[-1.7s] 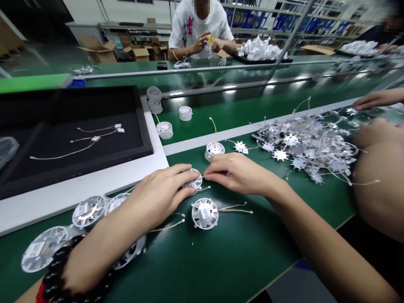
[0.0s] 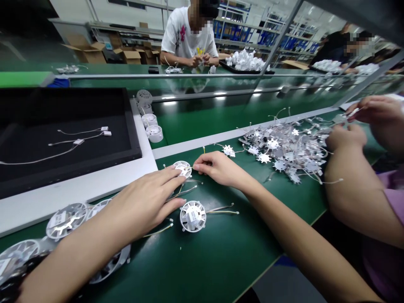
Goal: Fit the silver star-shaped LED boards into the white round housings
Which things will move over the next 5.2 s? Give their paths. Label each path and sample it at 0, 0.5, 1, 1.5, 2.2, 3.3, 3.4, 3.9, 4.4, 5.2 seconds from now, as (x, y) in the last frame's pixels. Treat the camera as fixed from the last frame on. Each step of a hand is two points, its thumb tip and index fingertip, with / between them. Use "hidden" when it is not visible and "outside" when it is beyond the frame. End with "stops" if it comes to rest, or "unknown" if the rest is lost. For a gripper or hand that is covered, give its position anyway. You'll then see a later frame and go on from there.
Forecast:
white round housing: (181, 171) (166, 189) (166, 189) (166, 189) (166, 189) (166, 189) (166, 189) (166, 189) (166, 189) hidden
white round housing: hidden (184, 174) (168, 192) hidden hidden hidden hidden hidden (186, 175) (187, 173)
silver star-shaped LED board: (228, 151) (229, 148) (194, 174) (183, 174) (175, 171) (179, 180) (179, 181) (181, 172) (184, 172) (185, 172)
silver star-shaped LED board: (181, 169) (166, 189) (166, 189) (166, 189) (166, 189) (166, 189) (166, 189) (166, 189) (166, 189) hidden
left hand: (185, 199)/(186, 180) (184, 198)/(187, 173) (200, 186)/(204, 169) (183, 167)/(185, 175) (181, 172)/(186, 153) (191, 176)/(191, 165) (191, 178)/(193, 164) (192, 170)/(187, 157) (185, 183)/(186, 170) (182, 192)/(186, 175)
right hand: (195, 166)/(194, 171) (222, 150)/(222, 147) (200, 161)/(193, 150) (195, 175)/(194, 180) (194, 178)/(191, 173) (193, 182)/(194, 185) (193, 184)/(191, 188) (186, 175)/(193, 179) (184, 171)/(195, 176) (195, 170)/(196, 174)

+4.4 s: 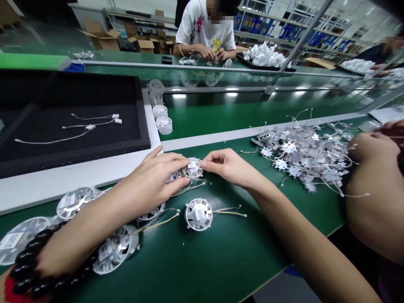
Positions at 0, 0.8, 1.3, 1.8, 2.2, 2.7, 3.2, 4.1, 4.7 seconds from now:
white round housing: (194, 170) (195, 169) (195, 167) (194, 166) (194, 173) (195, 173) (197, 174) (204, 171) (182, 177)
silver star-shaped LED board: (193, 167) (195, 167) (195, 165) (194, 164) (194, 172) (195, 172) (197, 172) (204, 169) (182, 175)
white round housing with LED board: (199, 215) (199, 215) (199, 215) (199, 215) (199, 215) (199, 215) (199, 215) (199, 215) (196, 202)
left hand: (193, 178)/(194, 165) (188, 187)/(194, 170) (187, 186)/(194, 169) (182, 187)/(196, 173) (188, 189)/(191, 180) (191, 187)/(201, 178) (192, 189)/(197, 174) (177, 181)/(180, 165) (166, 182)/(165, 176)
right hand: (193, 166)/(203, 172) (204, 166)/(204, 171) (206, 160)/(207, 166) (200, 156)/(203, 164) (204, 171)/(204, 177) (206, 174)/(208, 177) (211, 174)/(210, 179) (205, 177)/(197, 162) (191, 231)/(173, 178)

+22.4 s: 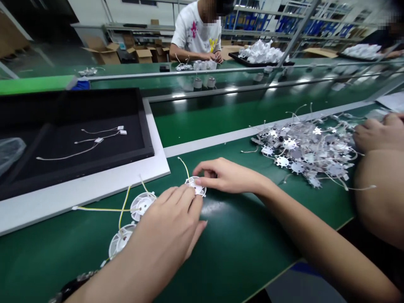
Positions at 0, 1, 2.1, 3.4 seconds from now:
white round housing: (196, 188) (195, 199) (193, 197) (193, 197)
silver star-shaped LED board: hidden hidden (202, 176) (191, 168)
left hand: (199, 215)/(197, 194) (195, 217)/(202, 199) (180, 175)/(187, 150) unknown
right hand: (194, 185)/(196, 184) (187, 179)/(197, 183) (209, 172)/(200, 174) (196, 171)/(194, 171)

